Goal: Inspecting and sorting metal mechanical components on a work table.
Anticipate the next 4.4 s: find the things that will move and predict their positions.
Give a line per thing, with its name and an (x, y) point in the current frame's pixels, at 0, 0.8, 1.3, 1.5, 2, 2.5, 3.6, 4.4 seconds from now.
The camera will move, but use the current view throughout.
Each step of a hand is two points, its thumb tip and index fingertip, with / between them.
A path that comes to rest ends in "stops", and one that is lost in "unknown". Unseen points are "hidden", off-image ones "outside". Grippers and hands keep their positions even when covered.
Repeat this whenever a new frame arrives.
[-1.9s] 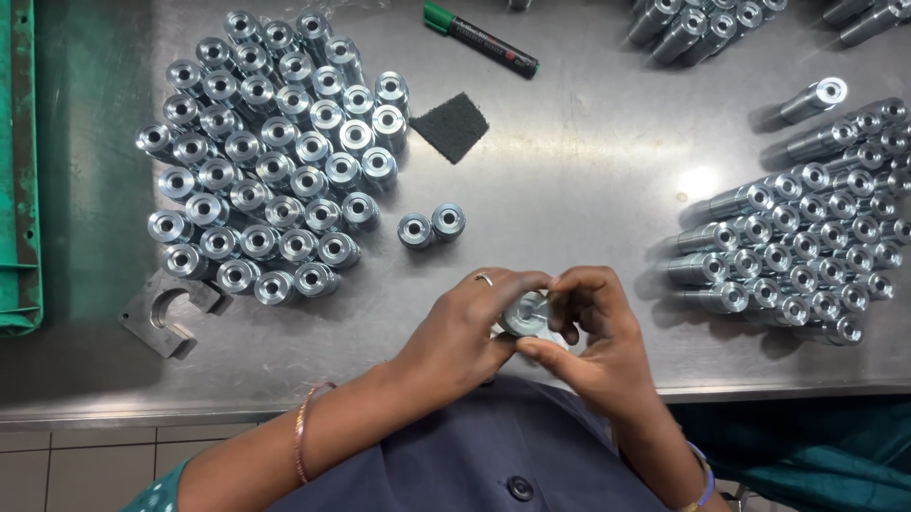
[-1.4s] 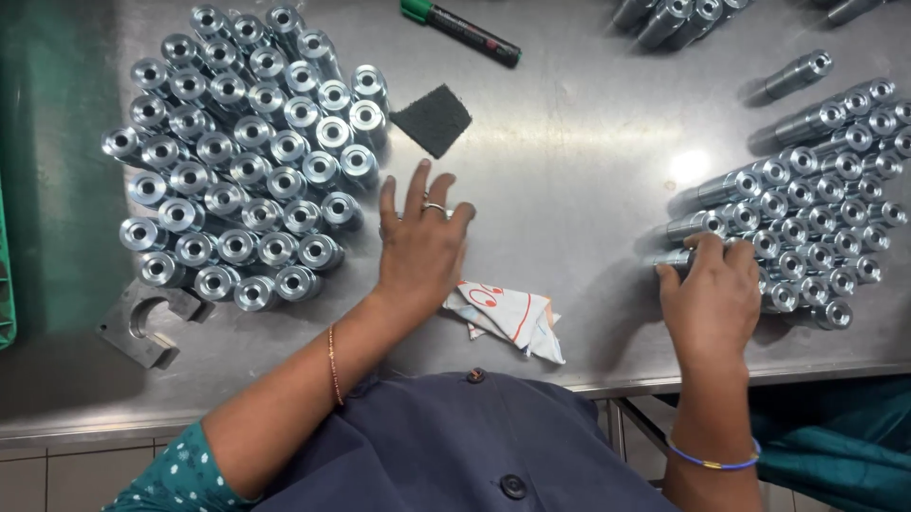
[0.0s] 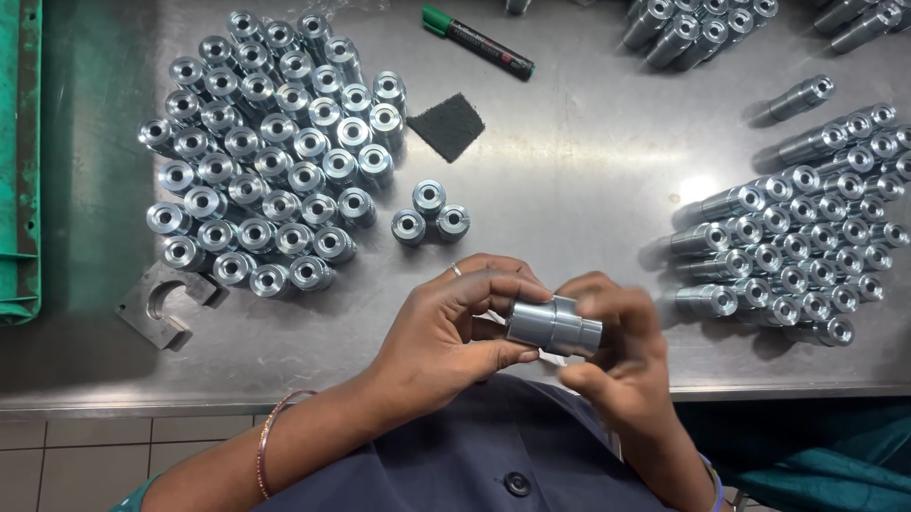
silver metal cylinder: (554, 329) (512, 247) (486, 198) stops
silver metal cylinder: hidden (686, 250) (551, 305) (559, 314) (571, 316) (545, 308) (510, 185) (510, 185)
left hand: (532, 356)/(547, 303) (469, 223)/(477, 191) (573, 322)/(566, 276) (560, 296)/(561, 295) (550, 350)/(565, 297) (536, 325)/(559, 283) (602, 337)/(595, 300) (553, 312)/(563, 287)
right hand: (553, 367)/(576, 298) (685, 267)/(687, 225) (594, 284)/(548, 294) (590, 276)/(531, 305) (591, 348)/(581, 300) (546, 344)/(582, 292) (597, 273)/(563, 321) (549, 349)/(575, 302)

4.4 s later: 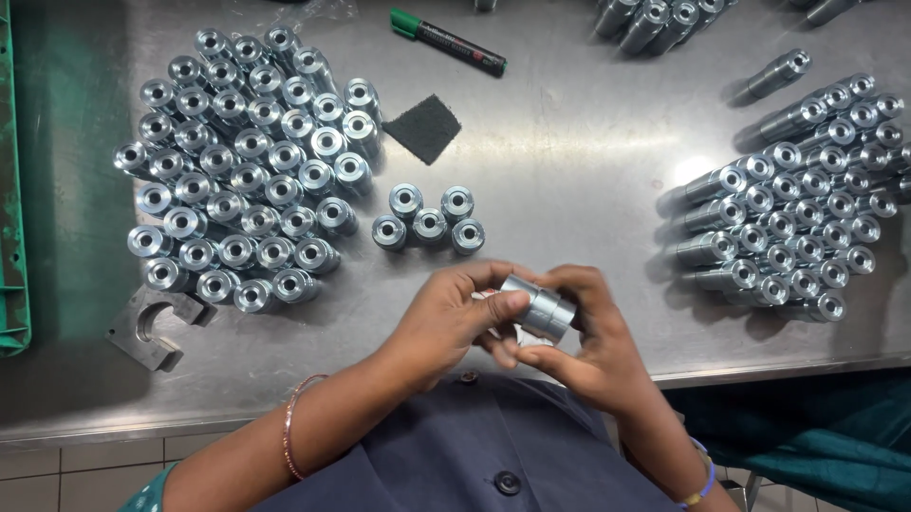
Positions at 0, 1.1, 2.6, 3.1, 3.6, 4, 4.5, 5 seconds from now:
silver metal cylinder: (389, 232) (389, 232) (389, 232) (389, 232) (389, 232) (389, 232) (417, 223) (413, 241)
silver metal cylinder: (406, 199) (406, 199) (406, 199) (406, 199) (406, 199) (406, 199) (428, 180) (418, 196)
silver metal cylinder: (430, 225) (430, 225) (430, 225) (430, 225) (430, 225) (430, 225) (446, 207) (438, 224)
silver metal cylinder: (457, 202) (457, 202) (457, 202) (457, 202) (457, 202) (457, 202) (440, 152) (433, 167)
silver metal cylinder: (467, 236) (467, 236) (467, 236) (467, 236) (467, 236) (467, 236) (459, 140) (458, 149)
silver metal cylinder: (538, 309) hidden (464, 219) (464, 219) (464, 219) (464, 219) (451, 188) (458, 197)
silver metal cylinder: hidden (696, 249) (530, 326) (529, 359) (536, 307) (501, 220) (445, 240) (457, 250)
silver metal cylinder: hidden hidden hidden hidden hidden hidden (735, 182) (671, 297)
left hand: (524, 306)/(536, 281) (476, 240)/(477, 176) (550, 338)/(545, 307) (501, 400)/(522, 338) (502, 331)/(500, 355) (579, 278)/(589, 252) (510, 189)/(500, 158) (680, 292)/(664, 275)
right hand: (523, 343)/(548, 294) (692, 245)/(737, 223) (559, 297)/(526, 306) (533, 393)/(543, 337) (513, 313)/(533, 293) (651, 208)/(666, 176) (685, 212)/(697, 184) (660, 260)/(633, 301)

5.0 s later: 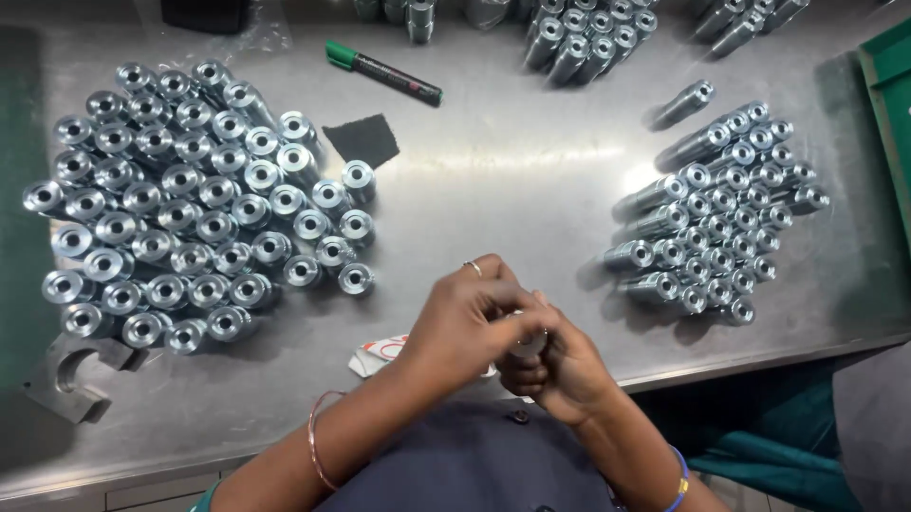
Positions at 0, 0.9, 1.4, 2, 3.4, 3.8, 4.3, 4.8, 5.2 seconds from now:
silver metal cylinder: (527, 337) (490, 353) (436, 312) (363, 257) stops
silver metal cylinder: hidden hidden (560, 302) (520, 359) hidden (381, 283) stops
silver metal cylinder: hidden hidden hidden hidden (605, 314) (518, 347) (512, 369) (463, 358) (421, 330)
left hand: (550, 327)/(539, 311) (498, 376)/(511, 325) (431, 302)/(445, 282) (519, 375)/(533, 337) (410, 286)/(430, 248) (535, 359)/(529, 319) (520, 394)/(529, 340) (483, 375)/(487, 338) (405, 317)/(407, 280)
right hand: (544, 295)/(522, 336) (512, 381)/(540, 324) (568, 318)/(577, 280) (576, 330)/(523, 348) (591, 322)/(616, 298) (564, 311)/(529, 356) (530, 398)/(554, 361) (590, 297)/(611, 270) (610, 308)/(635, 275)

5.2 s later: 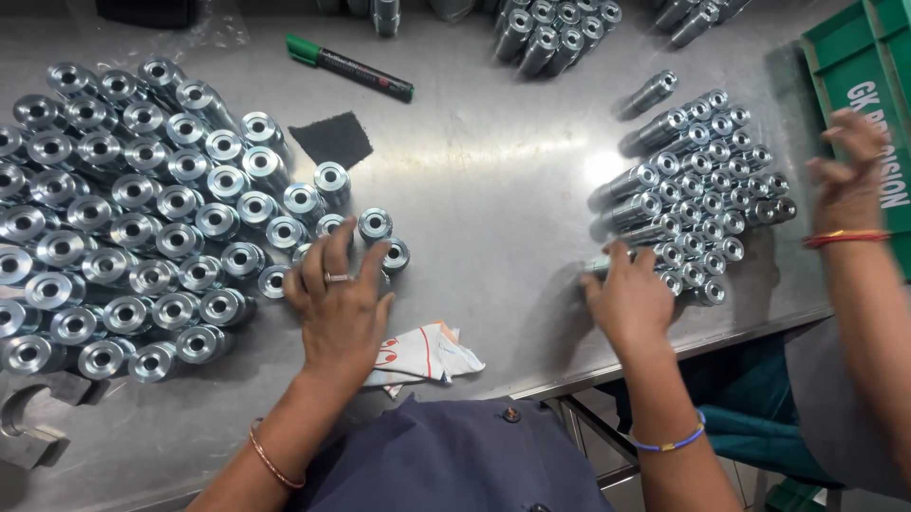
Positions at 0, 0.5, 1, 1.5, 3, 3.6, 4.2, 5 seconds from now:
silver metal cylinder: (413, 300) (354, 267) stops
silver metal cylinder: (609, 265) (538, 318) (518, 342) (484, 351) (373, 246) stops
silver metal cylinder: hidden hidden hidden hidden (515, 322) (462, 315) (405, 255) (395, 251)
silver metal cylinder: hidden hidden hidden hidden hidden hidden (594, 238) (519, 309)
left hand: (390, 294)/(392, 254) (511, 332)/(508, 285) (518, 371)/(527, 313) (504, 367)/(513, 315) (512, 356)/(521, 300) (461, 336)/(474, 299) (412, 279)/(403, 245) (509, 348)/(515, 294)
right hand: (590, 277)/(612, 244) (563, 287)/(522, 303) (558, 320)/(522, 314) (525, 352)/(550, 303) (555, 304)/(520, 298) (583, 193)/(609, 161) (589, 254)/(599, 222) (539, 316)/(530, 294)

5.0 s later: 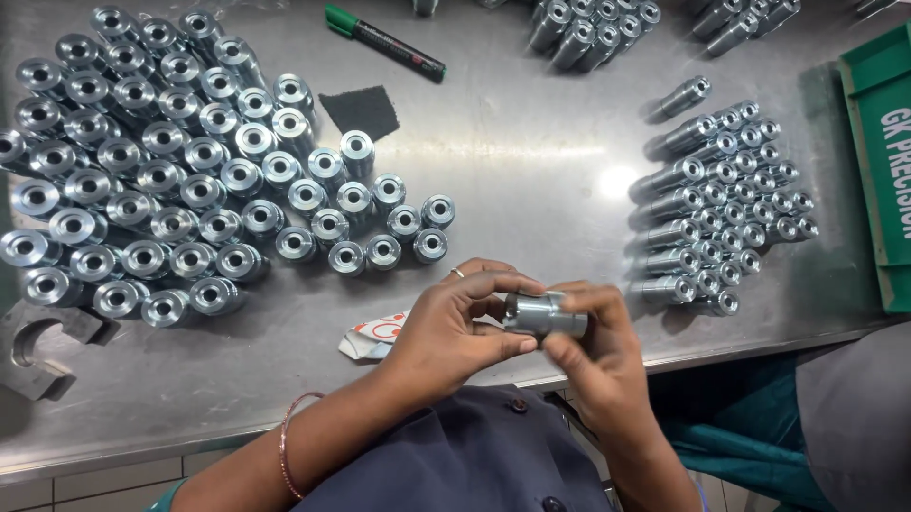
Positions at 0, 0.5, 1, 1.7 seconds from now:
silver metal cylinder: (547, 314) (542, 332) (543, 343) (485, 306)
left hand: (533, 352)/(544, 299) (539, 366)/(555, 304) (553, 375)/(548, 319) (498, 318)/(477, 286)
right hand: (569, 323)/(558, 300) (575, 299)/(524, 327) (567, 293)/(514, 336) (504, 307)/(502, 297)

